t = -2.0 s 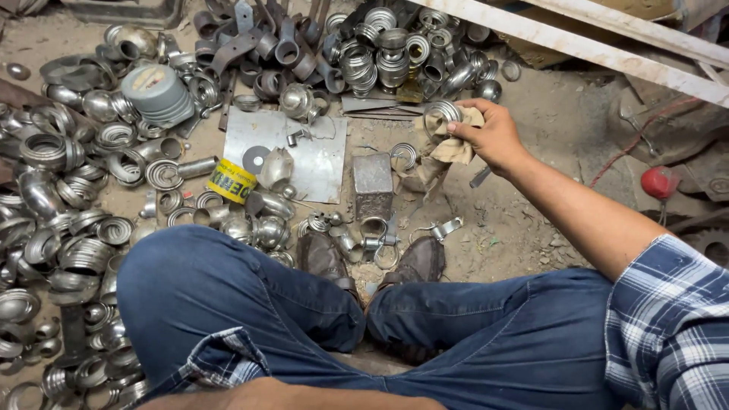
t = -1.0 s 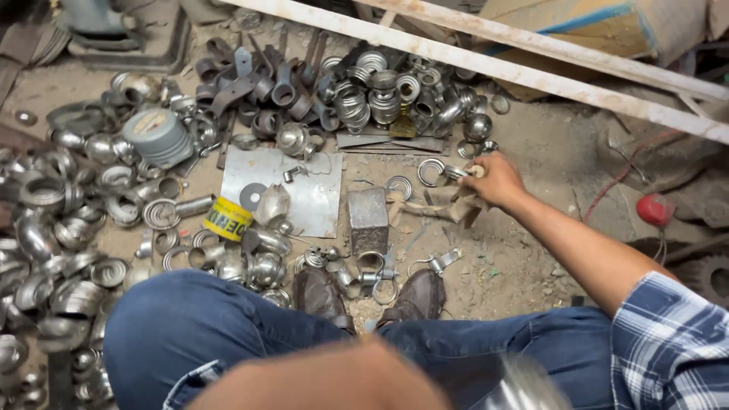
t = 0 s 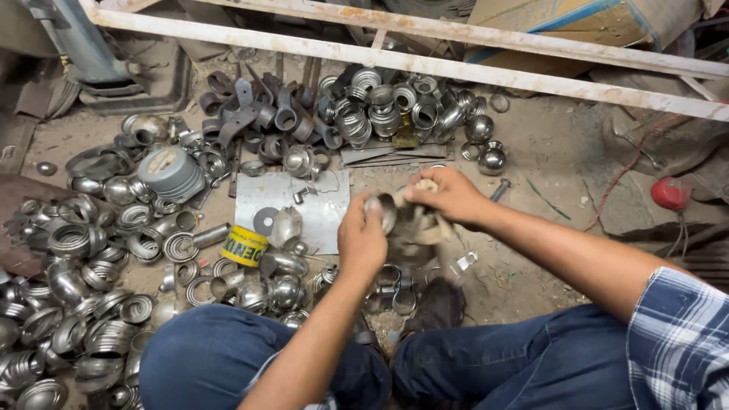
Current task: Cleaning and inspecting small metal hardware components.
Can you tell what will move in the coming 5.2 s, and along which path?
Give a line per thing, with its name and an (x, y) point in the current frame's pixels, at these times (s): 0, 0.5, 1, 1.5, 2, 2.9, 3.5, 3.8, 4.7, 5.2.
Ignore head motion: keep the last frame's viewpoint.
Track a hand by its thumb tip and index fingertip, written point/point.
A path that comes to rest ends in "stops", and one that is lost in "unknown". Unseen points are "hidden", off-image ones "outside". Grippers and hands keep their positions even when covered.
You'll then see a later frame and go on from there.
beige cleaning rag: (424, 225) (400, 226) (401, 224) (415, 216) (395, 260) (412, 241) (428, 228) (416, 217) (409, 197) (403, 242)
ribbed steel cup fitting: (382, 213) (394, 203) (390, 201) (389, 209) (380, 197) (384, 194) (396, 199) (389, 200) (397, 208) (388, 187)
left hand: (382, 210)/(377, 195) (381, 186)/(394, 177) (380, 178)/(394, 186) (384, 179)/(397, 190) (366, 178)/(384, 177) (393, 194)/(380, 168) (390, 188)/(385, 171) (369, 173)/(391, 182) (391, 187)/(404, 190) (389, 188)/(392, 171)
right hand: (409, 202)/(409, 200) (403, 221)/(392, 201) (397, 229)/(383, 206) (416, 210)/(393, 200) (399, 232)/(376, 222) (408, 208)/(389, 200) (430, 211)/(412, 207) (421, 223)/(406, 211) (418, 213)/(402, 204) (411, 221)/(393, 212)

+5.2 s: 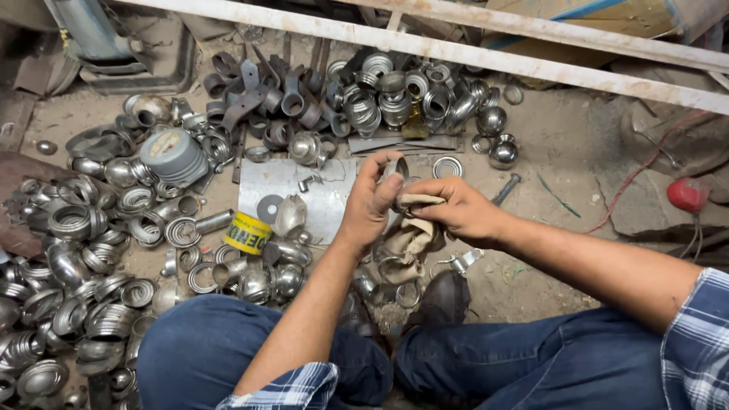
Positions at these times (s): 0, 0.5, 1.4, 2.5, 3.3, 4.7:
beige cleaning rag: (408, 237) (419, 188) (419, 248) (418, 228) (423, 219) (410, 205)
ribbed steel cup fitting: (395, 180) (396, 196) (391, 190) (399, 189) (393, 183) (396, 201)
left hand: (396, 181)/(400, 163) (390, 179)/(402, 173) (389, 182)/(394, 163) (380, 176)/(399, 167) (411, 184)/(392, 156) (382, 174)/(398, 184)

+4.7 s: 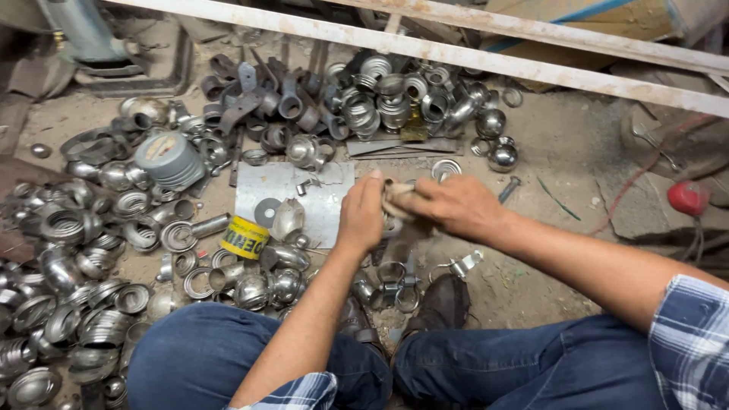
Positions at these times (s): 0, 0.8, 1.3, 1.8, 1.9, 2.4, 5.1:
beige cleaning rag: (403, 206) (412, 259) (410, 241) (421, 227) (425, 228) (525, 231) (466, 243)
ribbed steel cup fitting: (390, 203) (388, 202) (393, 207) (396, 206) (402, 200) (491, 197) hidden
left hand: (375, 175)/(391, 185) (372, 176)/(383, 181) (376, 180)/(384, 190) (384, 180)/(380, 185) (386, 180)/(379, 184) (419, 196)/(398, 171) unknown
right hand: (419, 218)/(394, 202) (403, 233)/(379, 224) (418, 234)/(390, 221) (407, 232)/(413, 206) (411, 223)/(414, 207) (492, 200)/(497, 197) (465, 242)/(458, 230)

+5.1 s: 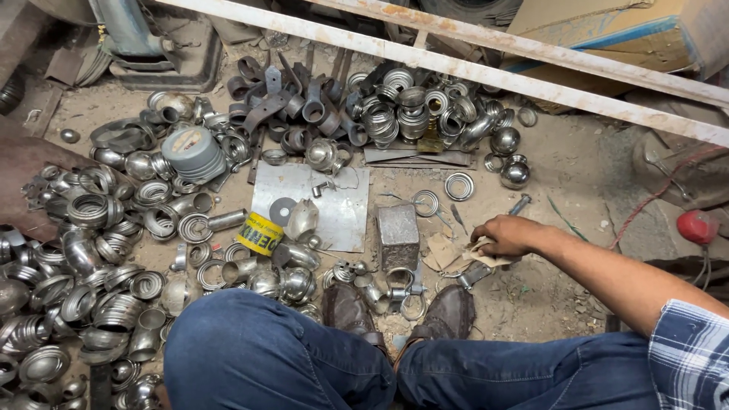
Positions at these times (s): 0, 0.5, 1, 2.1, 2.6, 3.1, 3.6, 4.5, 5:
beige cleaning rag: (481, 254) (480, 255) (482, 249) (424, 178) (421, 205) (438, 193) (460, 213) (427, 210) (440, 218)
hollow polished steel ball: hidden hidden hidden (404, 179) (412, 206) (434, 199) (455, 205) (413, 204) (431, 221)
right hand: (480, 254)/(473, 241) (480, 255)/(473, 242) (480, 260)/(478, 234) (469, 182)/(423, 167) (426, 222)/(418, 186) (448, 165)/(431, 170) (502, 146)/(442, 174) (445, 181)/(411, 176) (440, 204)/(421, 193)

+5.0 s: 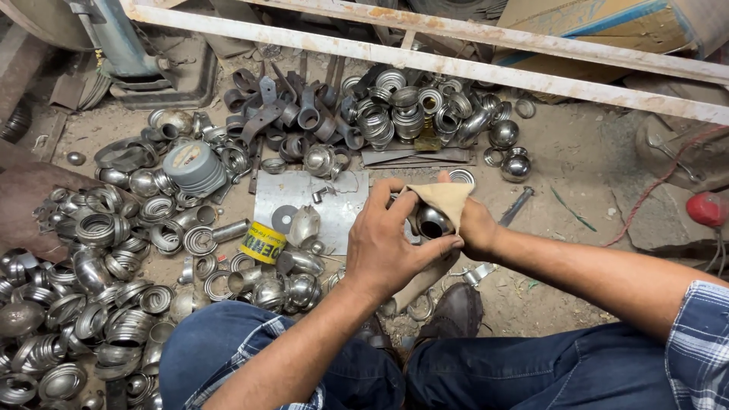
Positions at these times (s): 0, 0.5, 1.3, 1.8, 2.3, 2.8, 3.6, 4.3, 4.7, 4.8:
beige cleaning rag: (442, 216) (441, 224) (433, 204) (444, 201) (439, 202) (433, 197) (462, 225) (516, 210) (513, 225) (509, 226)
hollow polished steel ball: (432, 220) (435, 215) (427, 217) (444, 218) (433, 214) (429, 201) (461, 189) hidden hidden hidden
left hand: (458, 243)/(424, 198) (452, 233)/(429, 206) (443, 239)/(423, 193) (458, 250)/(424, 192) (440, 240)/(424, 193) (437, 216)/(416, 189) (398, 197)/(414, 210) (385, 283)/(378, 241) (183, 294)/(164, 290) (219, 321)/(193, 314)
right hand: (440, 202)/(421, 192) (440, 192)/(420, 197) (432, 210)/(413, 195) (443, 181)/(421, 191) (454, 163)/(407, 182) (448, 169)/(422, 184) (459, 204)/(459, 189) (506, 209)/(515, 188) (510, 221)/(506, 200) (511, 226)/(504, 205)

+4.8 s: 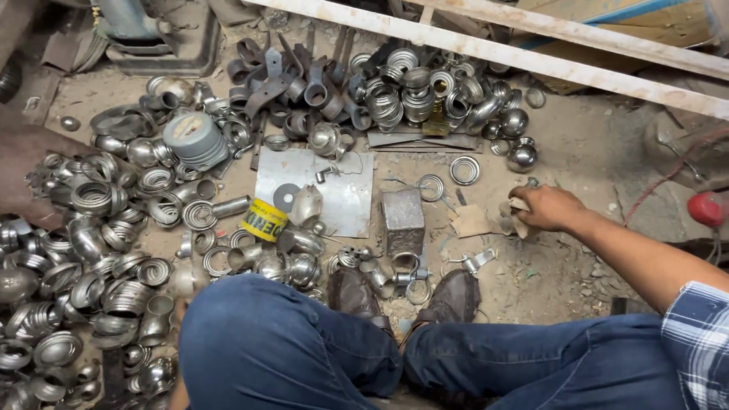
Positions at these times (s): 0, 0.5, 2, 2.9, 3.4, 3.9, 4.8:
beige cleaning rag: (517, 215) (508, 225) (507, 238) (505, 224) (461, 146) (536, 125) (483, 150)
large ribbed steel fitting: hidden hidden (166, 211) (220, 189) (411, 157) (369, 165) (448, 176)
left hand: (223, 293)/(198, 285) (245, 351)/(224, 344) (187, 231)/(167, 221) (227, 194)/(229, 189) (438, 182)/(432, 177) (374, 168)/(370, 168) (460, 184)/(458, 177)
right hand: (519, 215)/(513, 193) (509, 224)/(502, 206) (510, 242)/(500, 226) (503, 209)/(502, 196) (481, 162)/(467, 133) (582, 124)/(576, 106) (502, 150)/(484, 156)

